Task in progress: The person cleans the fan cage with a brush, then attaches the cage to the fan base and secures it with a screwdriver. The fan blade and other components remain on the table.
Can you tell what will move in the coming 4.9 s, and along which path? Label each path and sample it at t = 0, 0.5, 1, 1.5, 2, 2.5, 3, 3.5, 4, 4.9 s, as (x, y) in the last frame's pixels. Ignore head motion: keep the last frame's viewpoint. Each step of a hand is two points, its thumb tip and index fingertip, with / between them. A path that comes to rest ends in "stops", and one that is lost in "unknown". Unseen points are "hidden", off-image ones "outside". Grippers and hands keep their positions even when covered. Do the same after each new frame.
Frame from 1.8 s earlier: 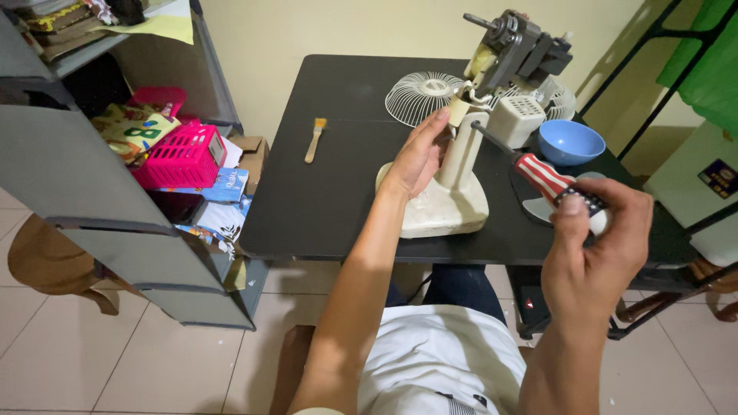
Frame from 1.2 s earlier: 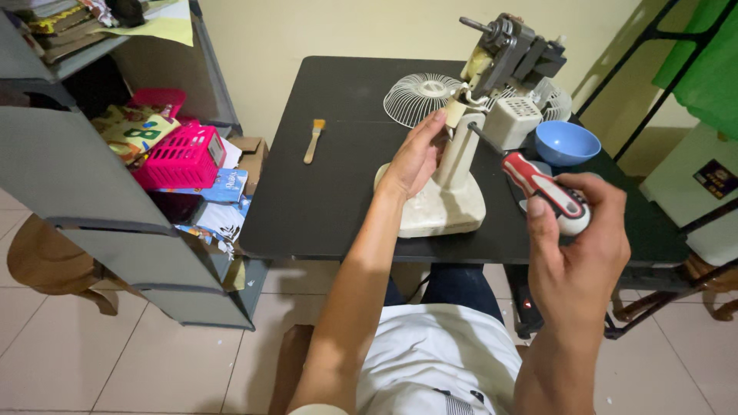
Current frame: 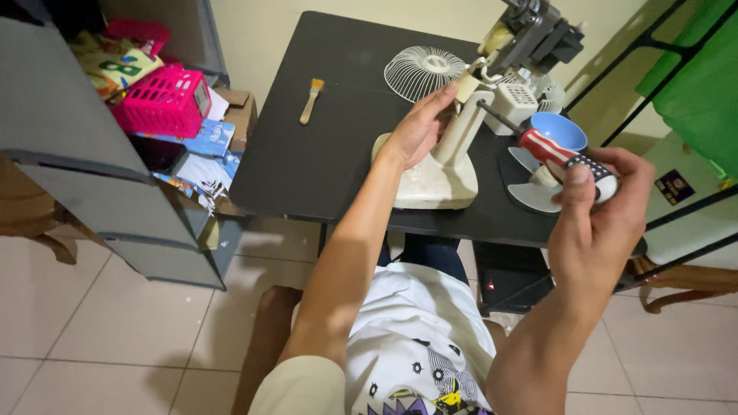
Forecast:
right hand: (575, 168)/(598, 162) (564, 174)/(594, 156) (589, 159)/(605, 153) (564, 177)/(594, 159) (585, 166)/(611, 152) (582, 169)/(612, 151) (574, 172)/(620, 147) (594, 158)/(602, 151) (578, 173)/(597, 151) (577, 160)/(585, 160)

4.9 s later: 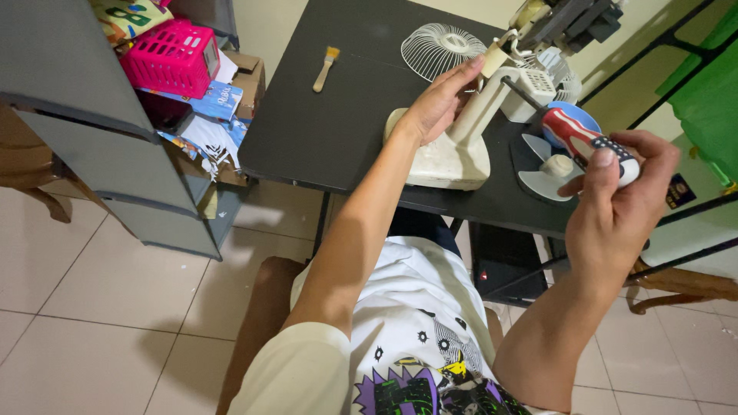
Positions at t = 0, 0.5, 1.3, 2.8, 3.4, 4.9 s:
screwdriver with American flag handle: (570, 133) (572, 133) (573, 131) (566, 140) (556, 144) (538, 156)
left hand: (477, 62)/(497, 63) (476, 61)/(497, 66) (476, 61)/(497, 64) (476, 65)/(492, 59) (474, 71)/(495, 70) (474, 92)/(472, 84)
right hand: (609, 145)/(615, 147) (599, 163)/(633, 144) (609, 148)/(626, 143) (596, 166)/(620, 155) (575, 173)/(613, 159) (522, 211)/(543, 170)

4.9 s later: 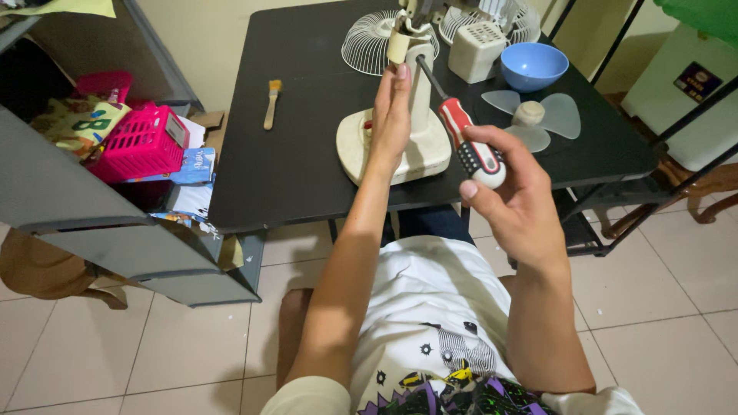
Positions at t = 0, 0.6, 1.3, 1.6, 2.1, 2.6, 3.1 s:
screwdriver with American flag handle: (458, 123) (484, 92) (489, 87) (480, 92) (473, 95) (478, 94) (480, 101)
left hand: (398, 71)/(402, 60) (387, 117)/(368, 80) (390, 160)/(373, 120) stops
right hand: (460, 185)/(471, 134) (518, 128)/(531, 99) (526, 118)/(558, 87) (511, 136)/(528, 110) (500, 132)/(527, 116) (499, 132)/(547, 110) (507, 157)/(535, 122)

